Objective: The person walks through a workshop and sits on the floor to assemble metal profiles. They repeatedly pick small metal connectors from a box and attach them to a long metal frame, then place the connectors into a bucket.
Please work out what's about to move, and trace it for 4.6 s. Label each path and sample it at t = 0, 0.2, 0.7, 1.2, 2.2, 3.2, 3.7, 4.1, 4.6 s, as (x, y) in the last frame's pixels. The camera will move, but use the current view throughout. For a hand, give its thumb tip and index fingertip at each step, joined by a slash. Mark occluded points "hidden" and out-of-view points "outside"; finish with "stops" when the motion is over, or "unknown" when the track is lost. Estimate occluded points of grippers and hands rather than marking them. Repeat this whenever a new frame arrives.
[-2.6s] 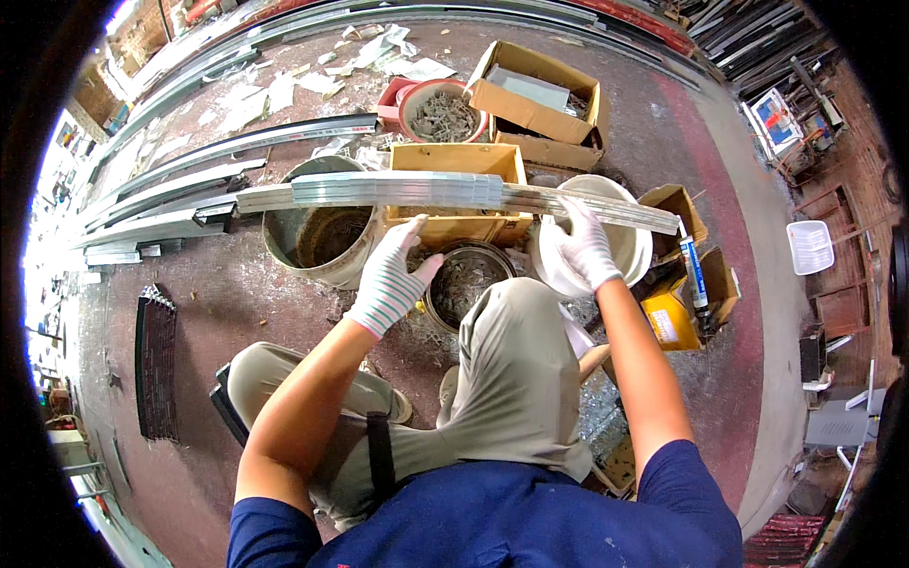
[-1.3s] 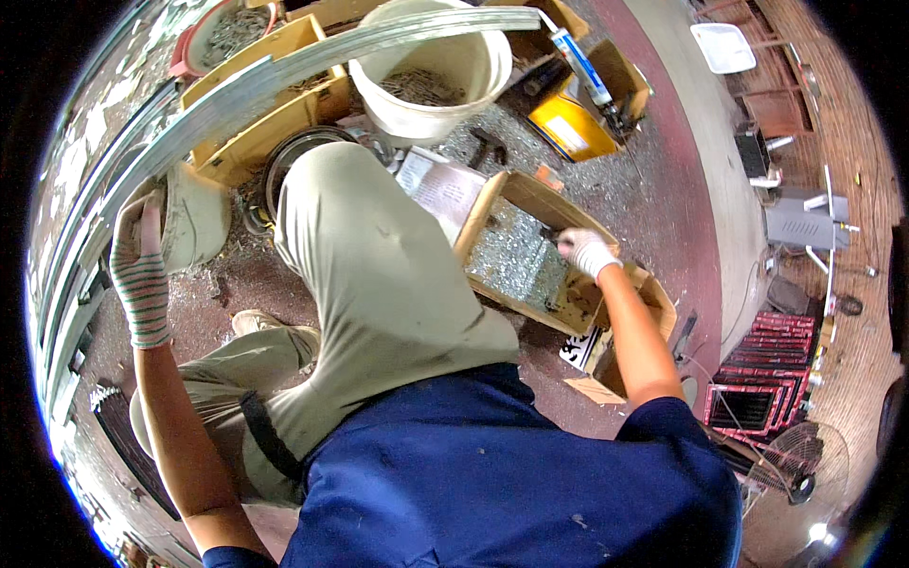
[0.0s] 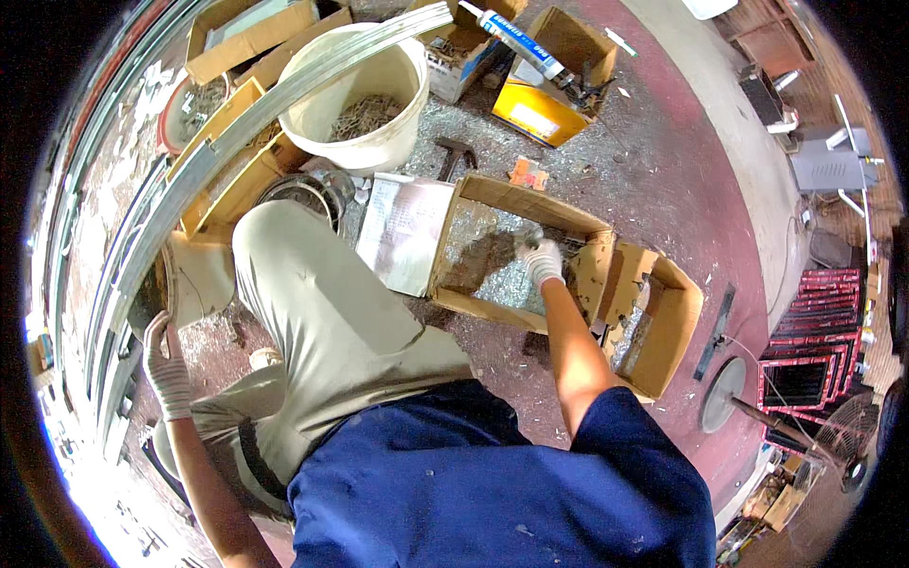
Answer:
bunch of metal connectors: hidden (518, 260) (410, 171) (389, 165) (355, 152) (203, 126) (218, 138) (225, 135) (225, 135)
left hand: (169, 329)/(167, 317) (195, 305)/(194, 291) (405, 210)/(388, 156) (397, 167)/(400, 166) (391, 183)/(391, 156) (200, 270)/(183, 247) (199, 294)/(191, 262) (191, 281)/(187, 259) (183, 313)/(179, 296)
right hand: (519, 250)/(533, 245) (509, 250)/(512, 246) (469, 175)/(438, 152) (447, 180)/(452, 178) (422, 178)/(412, 159) (234, 118)/(258, 88) (252, 123)/(247, 102) (366, 114)/(359, 104) (545, 259)/(564, 249)

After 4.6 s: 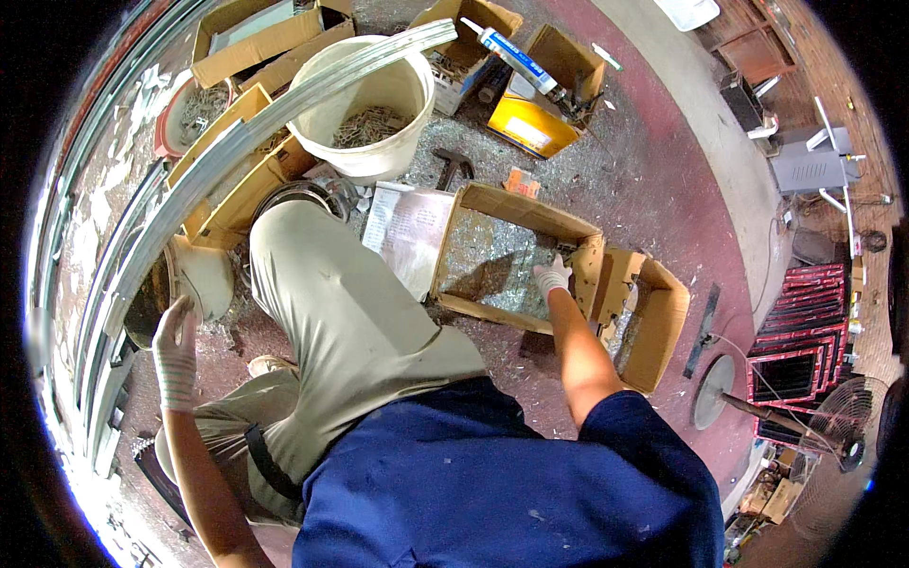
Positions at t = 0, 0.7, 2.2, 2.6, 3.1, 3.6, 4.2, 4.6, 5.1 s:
bunch of metal connectors: hidden hidden (403, 135) (184, 238) (185, 251) (190, 244) (176, 255) (174, 252) (169, 257)
left hand: (189, 316)/(184, 299) (197, 339)/(197, 328) (234, 265)/(219, 231) (200, 257)/(179, 238) (185, 272)/(187, 254) (186, 267)/(197, 255) (185, 272)/(186, 256) (182, 270)/(180, 254) (186, 275)/(173, 268)
right hand: (538, 265)/(555, 255) (542, 250)/(563, 253) (396, 161)/(410, 113) (183, 225)/(188, 206) (188, 236)/(186, 222) (193, 234)/(194, 215) (196, 257)/(185, 236) (197, 252)/(186, 233) (182, 279)/(186, 239)

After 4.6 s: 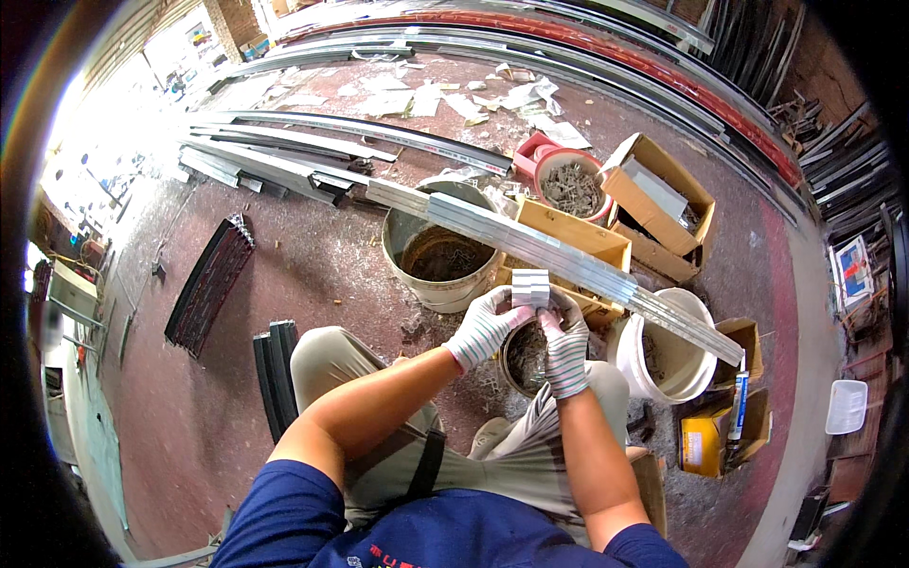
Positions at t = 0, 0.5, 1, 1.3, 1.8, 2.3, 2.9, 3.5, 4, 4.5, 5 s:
shallow cardboard box: (649, 488) (649, 488) (649, 488) (649, 488) (649, 488) (625, 519) (674, 517) (663, 507) stops
deep cardboard box with flap: outside outside outside outside outside outside outside outside outside outside (702, 503)
bunch of metal connectors: (530, 288) (530, 289) (667, 301) (645, 299) (650, 304) hidden hidden hidden hidden hidden hidden
left hand: (528, 311)/(528, 293) (523, 315)/(522, 297) (548, 363)/(561, 325) (545, 366)/(555, 326) (555, 362)/(568, 331) (541, 371)/(561, 352) (559, 382)/(581, 368) (590, 395)/(609, 382) (607, 403)/(624, 388) (609, 404)/(626, 389) (604, 396)/(620, 383)
right hand: (539, 312)/(547, 292) (521, 314)/(548, 298) (652, 300)/(669, 302) (643, 299)/(655, 293) (656, 357)/(661, 346) (559, 533)/(565, 528) (621, 521)/(637, 516) outside outside outside (648, 494)/(657, 500)

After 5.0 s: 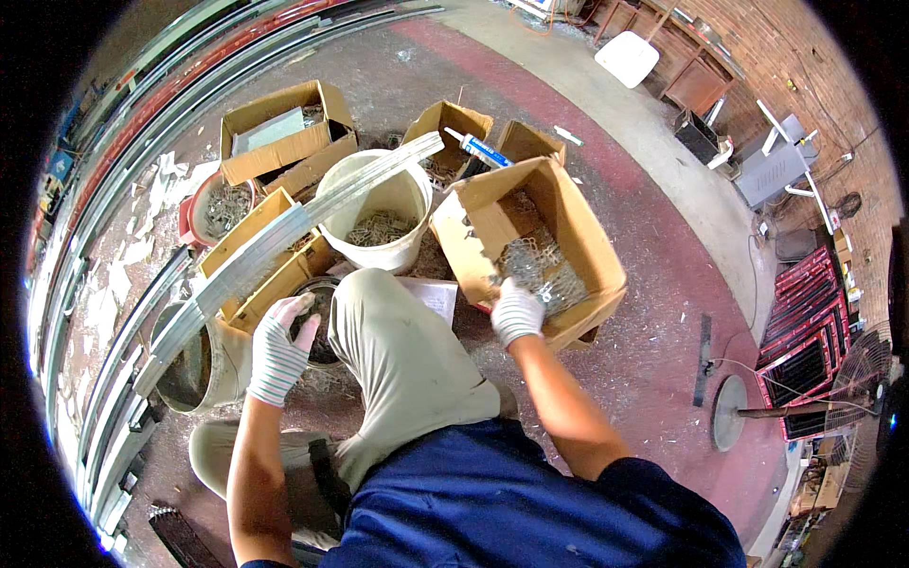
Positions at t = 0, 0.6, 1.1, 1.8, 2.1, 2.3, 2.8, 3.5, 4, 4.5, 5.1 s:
bunch of metal connectors: hidden hidden (513, 256) (532, 231) (422, 241) (308, 228) (221, 262) (178, 309) (189, 293) (228, 283) (309, 209)
left hand: (310, 322)/(306, 301) (263, 368)/(255, 346) (265, 384)/(259, 359) (356, 330)/(349, 304) (410, 270)/(401, 223) (304, 251)/(299, 232) (230, 273)/(227, 257) (189, 307)/(185, 286) (205, 306)/(198, 283) (246, 296)/(233, 280) (300, 299)/(271, 268)
right hand: (494, 298)/(510, 290) (502, 282)/(517, 244) (519, 269)/(520, 250) (528, 234)/(519, 228) (433, 248)/(422, 234) (331, 242)/(336, 211) (256, 260)/(249, 251) (217, 305)/(201, 292) (226, 290)/(219, 276) (248, 289)/(250, 275) (312, 205)/(317, 198)

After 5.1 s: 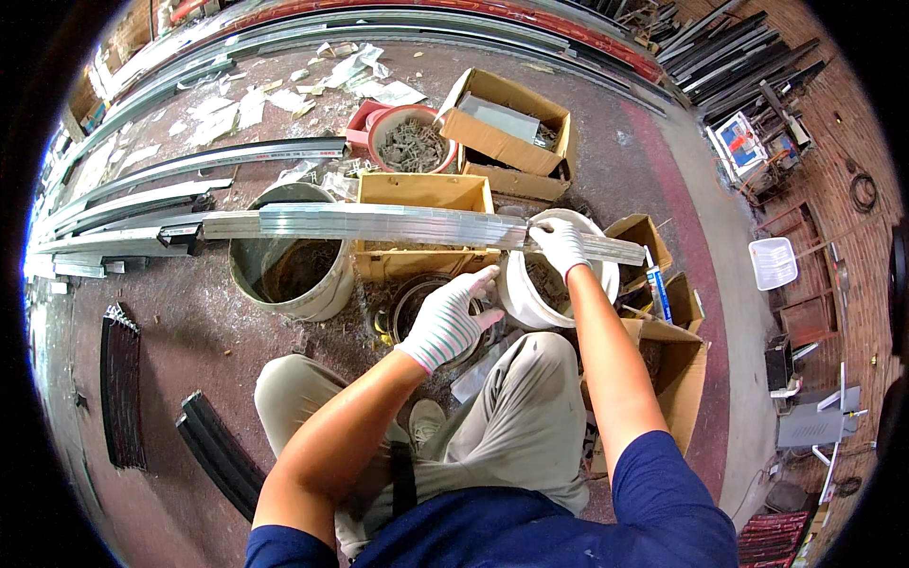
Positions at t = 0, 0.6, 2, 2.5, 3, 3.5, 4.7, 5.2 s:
bunch of metal connectors: hidden hidden hidden (627, 387) (618, 381) (624, 381) (651, 364) (563, 316)
left hand: (498, 318)/(495, 269) (493, 306)/(492, 272) (467, 333)/(469, 309) (478, 334)/(482, 311) (476, 335)/(481, 314) (478, 336)/(483, 315) (499, 345)/(503, 324) (556, 327)/(561, 312)
right hand: (533, 230)/(537, 227) (556, 239)/(562, 228) (620, 402)/(625, 390) (623, 396)/(630, 388) (619, 402)/(620, 392) (625, 402)/(623, 395) (640, 380)/(647, 373) (550, 348)/(551, 325)

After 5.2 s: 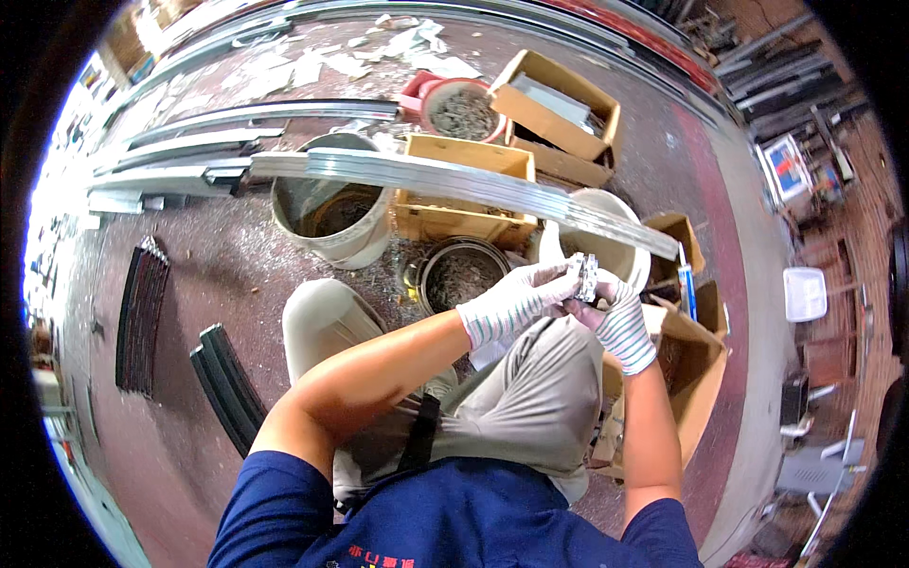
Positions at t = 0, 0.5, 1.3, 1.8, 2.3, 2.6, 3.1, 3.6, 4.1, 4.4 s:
bunch of metal connectors: (585, 277) (519, 211) (470, 203) (499, 221) (579, 211) (579, 210) (572, 209) (570, 209) (575, 209) hidden
left hand: (577, 283)/(584, 275) (497, 216)/(513, 205) (459, 210)/(479, 198) (483, 238)/(490, 228) (514, 246)/(500, 233) (520, 247)/(507, 236) (521, 253)/(507, 235) (522, 255)/(512, 238) (521, 252)/(515, 238) (494, 243)/(489, 231)
right hand: (570, 308)/(573, 287) (506, 244)/(510, 218) (486, 240)/(486, 195) (506, 243)/(520, 216) (581, 206)/(590, 205) (579, 213)/(582, 202) (581, 211)/(576, 196) (572, 210)/(577, 198) (590, 210)/(596, 191) (673, 289)/(674, 281)

